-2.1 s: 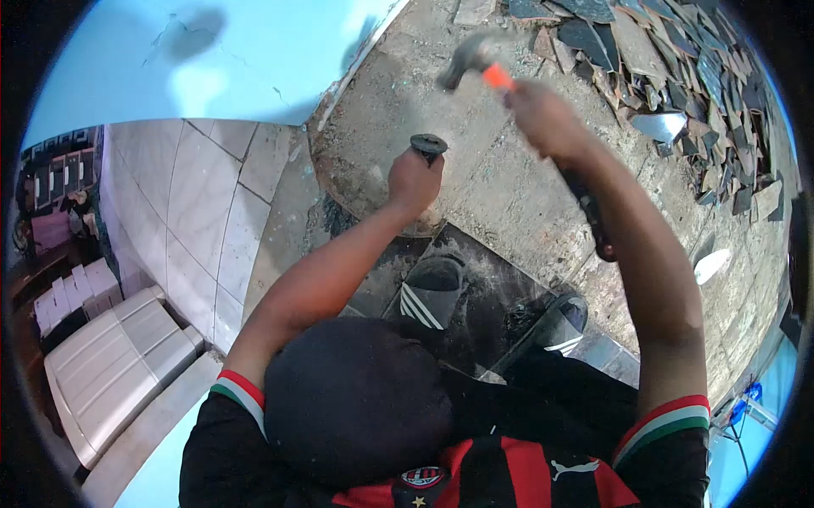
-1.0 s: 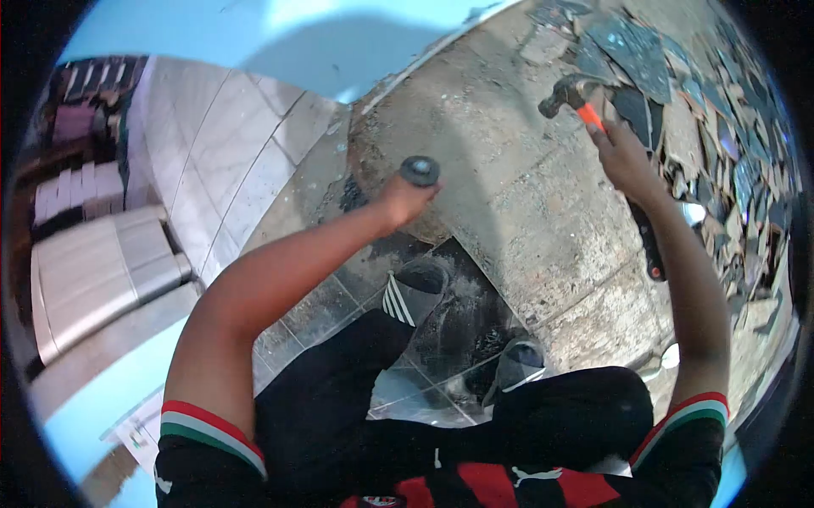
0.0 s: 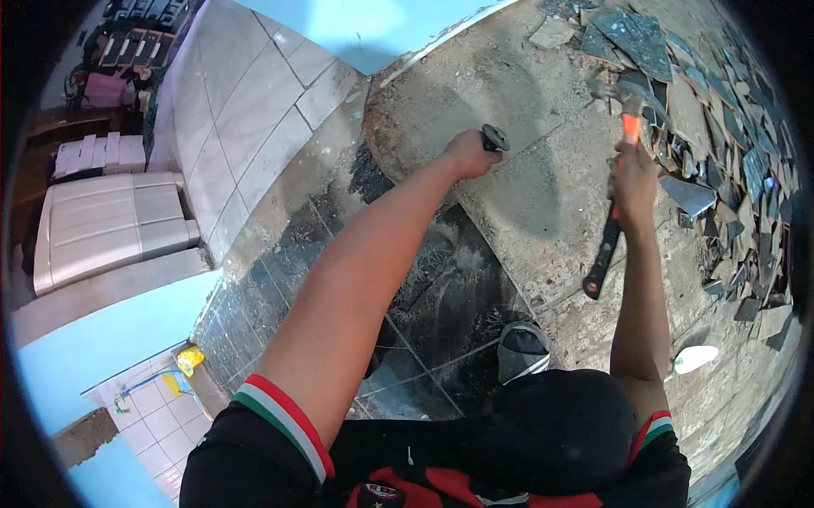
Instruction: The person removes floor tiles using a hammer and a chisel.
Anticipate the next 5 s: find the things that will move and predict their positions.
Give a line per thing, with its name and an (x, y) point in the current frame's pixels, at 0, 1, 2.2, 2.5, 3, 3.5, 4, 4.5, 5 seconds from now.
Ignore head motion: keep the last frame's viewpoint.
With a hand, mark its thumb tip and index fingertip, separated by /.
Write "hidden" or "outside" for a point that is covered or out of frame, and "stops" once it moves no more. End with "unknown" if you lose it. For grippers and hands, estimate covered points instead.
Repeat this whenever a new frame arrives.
claw hammer with orange and black handle: (628, 163) (592, 173) (556, 140) (553, 146) (565, 153) (578, 151) (573, 110) (571, 95) (567, 139)
chisel with round black hand guard: (490, 141) (474, 156) (470, 135) (472, 135) (449, 161) (460, 126) (454, 125) (459, 127) (436, 158)
left hand: (503, 160)/(488, 157) (486, 167)/(476, 161) (476, 149)/(467, 145) (478, 149)/(467, 147) (463, 167)/(455, 156) (471, 142)/(455, 136) (461, 147)/(444, 139) (464, 146)/(449, 141) (444, 171)/(436, 161)
right hand: (625, 141)/(615, 149) (584, 152)/(581, 173) (545, 125)/(546, 141) (546, 127)/(548, 143) (553, 132)/(554, 153) (567, 126)/(567, 145) (560, 88)/(560, 104) (561, 67)/(562, 90) (551, 114)/(556, 138)

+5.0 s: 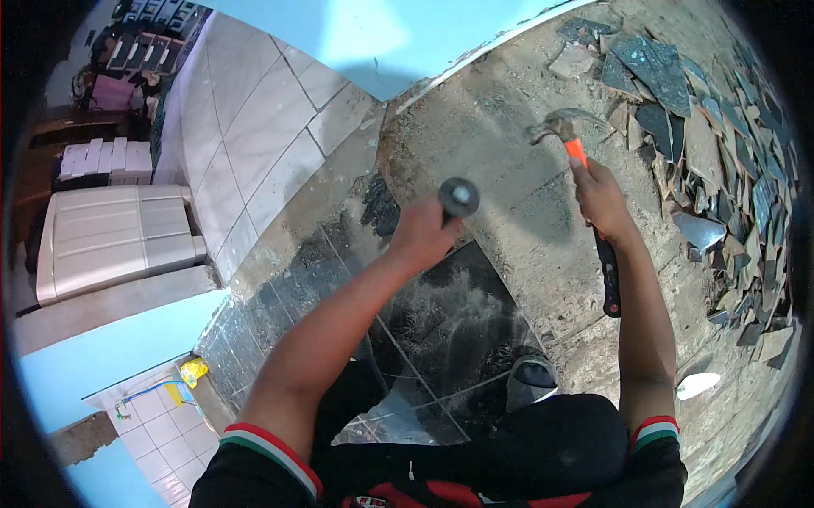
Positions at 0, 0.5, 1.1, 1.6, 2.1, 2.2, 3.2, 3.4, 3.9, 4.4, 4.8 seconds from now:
claw hammer with orange and black handle: (589, 184) (606, 197) (577, 161) (570, 162) (622, 151) (575, 183) (644, 175) (580, 207) (622, 239) (621, 246) (621, 217)
chisel with round black hand guard: (457, 201) (493, 168) (488, 160) (496, 166) (498, 166) (506, 172) (512, 180) (509, 178) (502, 274) (435, 170) (450, 160)
left hand: (465, 215)/(456, 203) (501, 184)/(481, 179) (496, 179)/(476, 175) (504, 188)/(488, 181) (503, 184)/(484, 180) (512, 196)/(494, 189) (511, 198)/(499, 194) (508, 197)/(493, 193) (492, 273)/(495, 256) (442, 191)/(434, 182) (453, 183)/(445, 171)
right hand: (575, 158)/(577, 181) (598, 168)/(598, 191) (564, 139)/(565, 157) (554, 147)/(561, 163) (615, 118)/(609, 139) (560, 164)/(562, 181) (642, 149)/(631, 162) (570, 184)/(574, 208) (617, 207)/(615, 228) (605, 210)/(610, 233) (597, 176)/(606, 199)

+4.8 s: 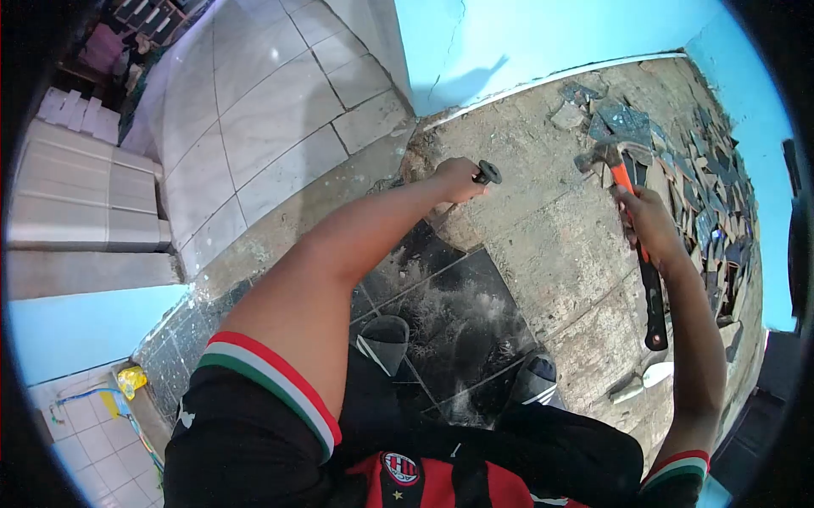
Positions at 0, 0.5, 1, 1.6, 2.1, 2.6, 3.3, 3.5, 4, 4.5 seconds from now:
claw hammer with orange and black handle: (631, 213) (565, 200) (549, 215) (585, 214) (544, 212) (559, 209) (543, 229) (530, 237) (534, 234) (544, 231)
chisel with round black hand guard: (483, 175) (489, 179) (495, 189) (477, 158) (484, 171) (483, 171) (481, 167) (481, 176) (473, 121) (477, 164)
left hand: (486, 193)/(475, 184) (491, 196)/(479, 189) (496, 207)/(484, 198) (479, 174)/(462, 168) (481, 185)/(464, 175) (481, 184)/(464, 175) (483, 178)/(471, 171) (482, 189)/(471, 180) (481, 134)/(463, 132) (475, 177)/(469, 163)
right hand: (620, 189)/(620, 204) (555, 182)/(552, 191) (535, 194)/(538, 210) (585, 183)/(579, 200) (541, 191)/(536, 203) (553, 186)/(549, 199) (539, 223)/(531, 231) (513, 243)/(509, 249) (512, 240)/(514, 248) (537, 235)/(530, 245)

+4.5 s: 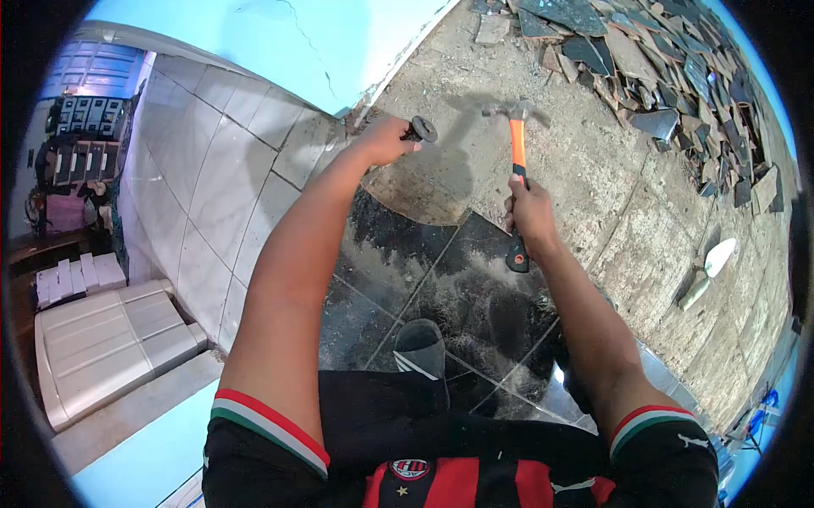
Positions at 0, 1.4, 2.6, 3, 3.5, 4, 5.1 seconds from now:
claw hammer with orange and black handle: (519, 168) (515, 178) (542, 147) (497, 151) (470, 167) (494, 169) (466, 150)
chisel with round black hand guard: (416, 132) (423, 137) (402, 125) (404, 125) (398, 121) (392, 111) (394, 113)
left hand: (419, 147)/(410, 136) (417, 155)/(415, 150) (407, 140)/(399, 133) (407, 141)/(403, 134) (403, 140)/(396, 131) (398, 128)/(393, 119) (400, 128)/(390, 123)
right hand: (512, 177)/(512, 191) (502, 202)/(504, 208) (520, 171)/(520, 183) (487, 183)/(494, 191) (463, 199)/(472, 202) (484, 196)/(488, 205) (460, 175)/(469, 183)

